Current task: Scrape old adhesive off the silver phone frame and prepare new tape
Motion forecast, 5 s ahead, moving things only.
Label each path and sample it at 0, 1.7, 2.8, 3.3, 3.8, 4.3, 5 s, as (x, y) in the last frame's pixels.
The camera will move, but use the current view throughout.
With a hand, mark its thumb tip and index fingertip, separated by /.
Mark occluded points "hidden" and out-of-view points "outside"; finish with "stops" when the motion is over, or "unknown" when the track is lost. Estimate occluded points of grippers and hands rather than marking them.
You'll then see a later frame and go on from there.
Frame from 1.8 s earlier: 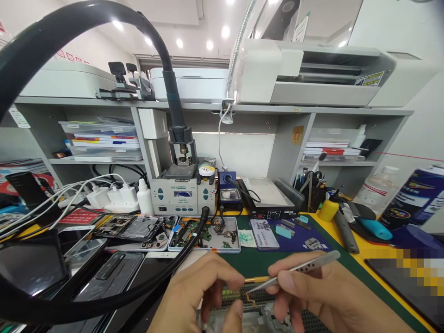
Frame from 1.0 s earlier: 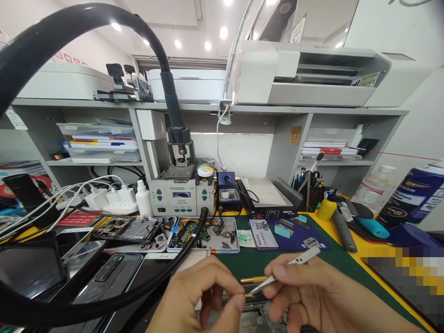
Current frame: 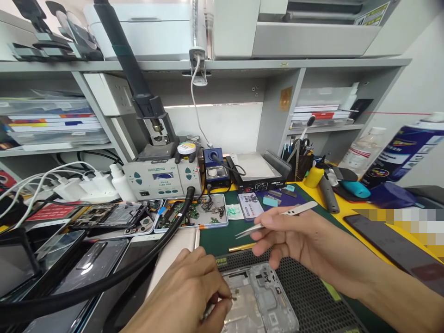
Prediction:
silver metal tweezers: (277, 218) hidden hidden (252, 222) (242, 229) (237, 236) (237, 236)
red tape roll: hidden outside hidden hidden hidden (223, 209) (235, 203)
left hand: (216, 299)/(227, 311) outside unknown

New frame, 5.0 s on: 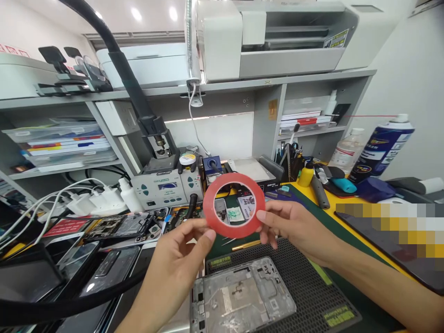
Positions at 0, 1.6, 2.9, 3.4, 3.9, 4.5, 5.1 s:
red tape roll: (234, 205) (243, 194) (242, 200) (240, 203) (235, 228) (230, 229) (229, 230)
small flex cable: (238, 289) (242, 285) hidden hidden (220, 243) (218, 240) (233, 252)
left hand: (215, 233)/(217, 231) (231, 287)/(241, 291) unknown
right hand: (255, 213)/(257, 225) (262, 204)/(264, 216) (262, 209)/(261, 220) (258, 212)/(258, 223) (249, 220)/(259, 238) (254, 226)/(244, 225) (238, 256)/(236, 257)

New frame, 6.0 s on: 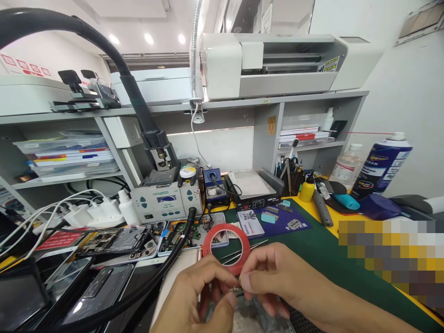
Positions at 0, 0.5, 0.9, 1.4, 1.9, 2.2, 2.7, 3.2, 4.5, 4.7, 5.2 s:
silver metal tweezers: (244, 251) (244, 251) (244, 251) (244, 251) (244, 251) (244, 251) (244, 251) (244, 251) (277, 223) (282, 222) (268, 230)
small flex cable: (236, 290) (237, 289) (236, 289) (237, 293) hidden hidden hidden (211, 250) (216, 261) stops
right hand: (245, 286)/(245, 293) (239, 286)/(240, 291) (240, 288)/(242, 294) (247, 293)/(244, 297) (243, 286)/(245, 292) (237, 284)/(238, 293) (261, 233)/(259, 242) (274, 267)/(270, 261) (263, 230)/(269, 240) (265, 227)/(262, 235) (264, 237)/(270, 246)

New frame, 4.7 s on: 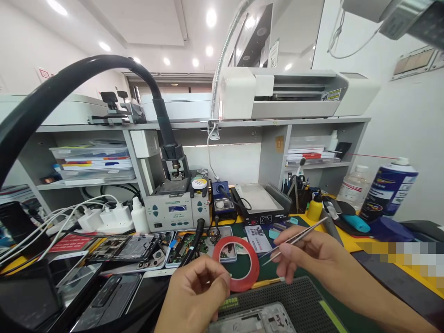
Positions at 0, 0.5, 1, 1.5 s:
silver metal tweezers: (295, 240) (278, 247) (270, 268) (270, 268)
gold-handled craft knife: (267, 282) (267, 282) (271, 283) (297, 259)
right hand: (279, 244)/(274, 251) (275, 255)/(281, 265) (289, 289)/(281, 283) (309, 277)/(318, 280)

